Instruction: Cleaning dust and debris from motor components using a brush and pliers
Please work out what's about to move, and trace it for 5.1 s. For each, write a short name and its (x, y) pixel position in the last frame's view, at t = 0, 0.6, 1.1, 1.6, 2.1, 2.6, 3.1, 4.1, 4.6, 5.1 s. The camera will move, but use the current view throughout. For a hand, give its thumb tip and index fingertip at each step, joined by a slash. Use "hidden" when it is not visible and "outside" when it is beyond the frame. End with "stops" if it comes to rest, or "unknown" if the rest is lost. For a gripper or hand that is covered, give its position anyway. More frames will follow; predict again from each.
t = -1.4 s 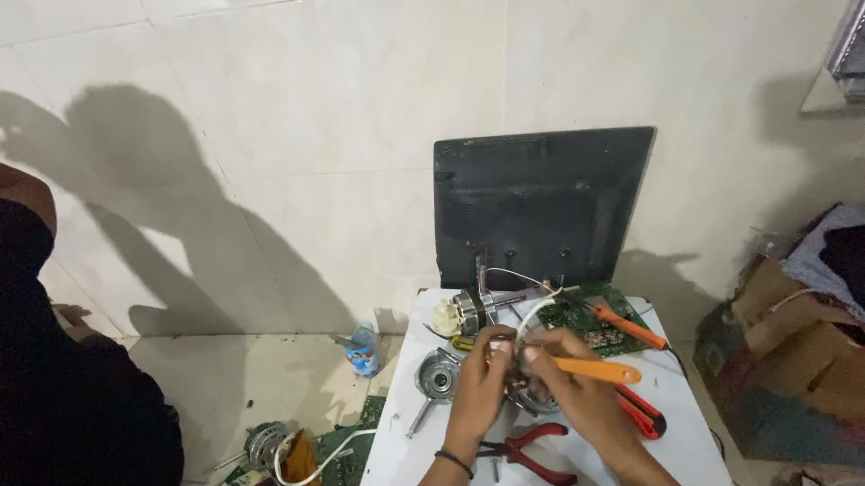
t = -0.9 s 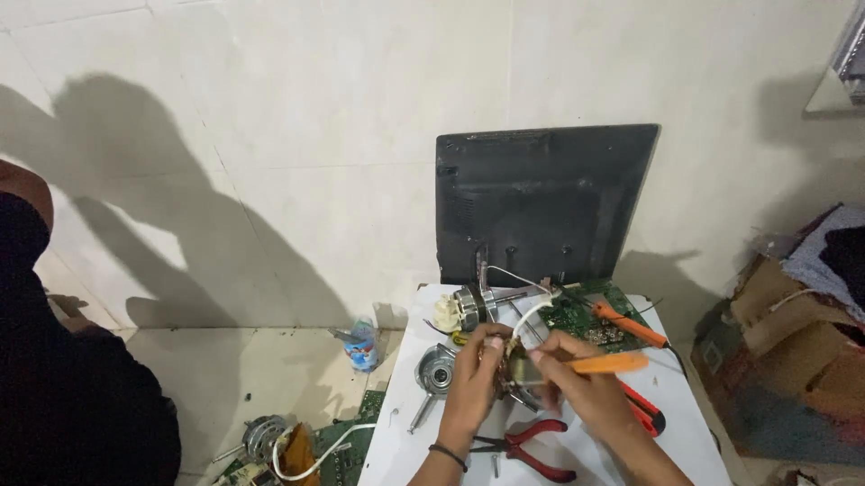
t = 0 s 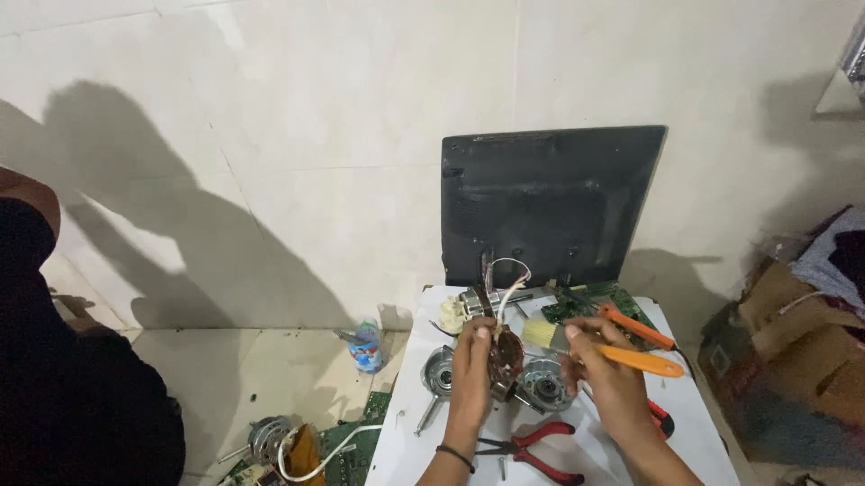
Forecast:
orange-handled paintbrush: (604, 351) (601, 358) (601, 361) (598, 362) (590, 373) (599, 394) (624, 368) (634, 330) (614, 334) (600, 339)
copper-wound motor stator with wires: (503, 359) (494, 344) (490, 341) (482, 346) (484, 354) (487, 356) (509, 334) (520, 317) (509, 336) (503, 338)
left hand: (482, 333)/(498, 326) (500, 347)/(487, 321) (494, 343)/(480, 315) (489, 344)/(472, 321) (500, 356)/(478, 330) (500, 361)/(481, 333) (521, 337)/(504, 310) (517, 315)/(511, 290) (496, 332)/(495, 305) (490, 332)/(493, 310)
right hand: (575, 332)/(564, 329) (576, 353)/(562, 361) (573, 340)/(555, 333) (570, 337)/(559, 324) (558, 352)/(543, 352) (569, 362)/(567, 349) (597, 338)/(578, 336) (610, 314)/(590, 317) (590, 312)/(569, 315) (575, 315)/(560, 316)

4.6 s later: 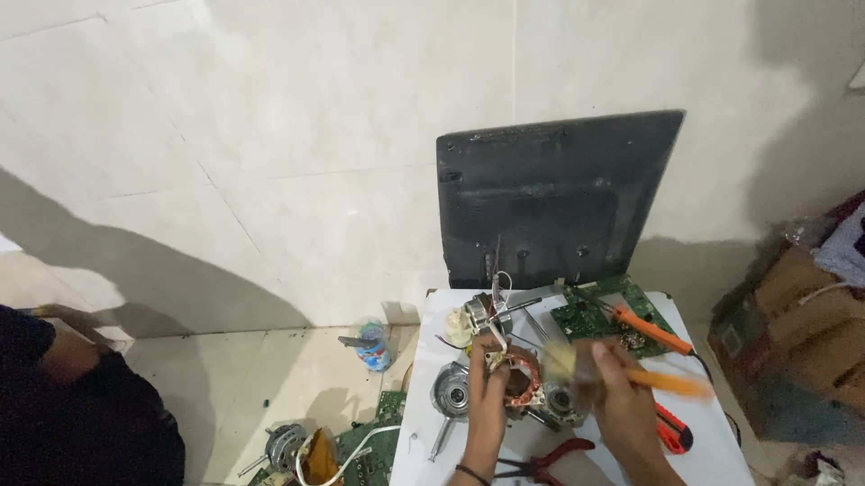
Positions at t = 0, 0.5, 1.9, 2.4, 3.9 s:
orange-handled paintbrush: (629, 374) (612, 380) (612, 380) (617, 383) (604, 397)
copper-wound motor stator with wires: (515, 377) (509, 381) (498, 365) (511, 373) (504, 376)
left hand: (502, 374)/(498, 340) (495, 375)/(497, 348) (489, 357)/(491, 332) (525, 384)/(494, 340) (478, 363)/(506, 341)
right hand: (602, 349)/(578, 349) (586, 353)/(568, 350) (595, 358)/(572, 361) (593, 353)/(570, 351) (567, 369)/(554, 363)

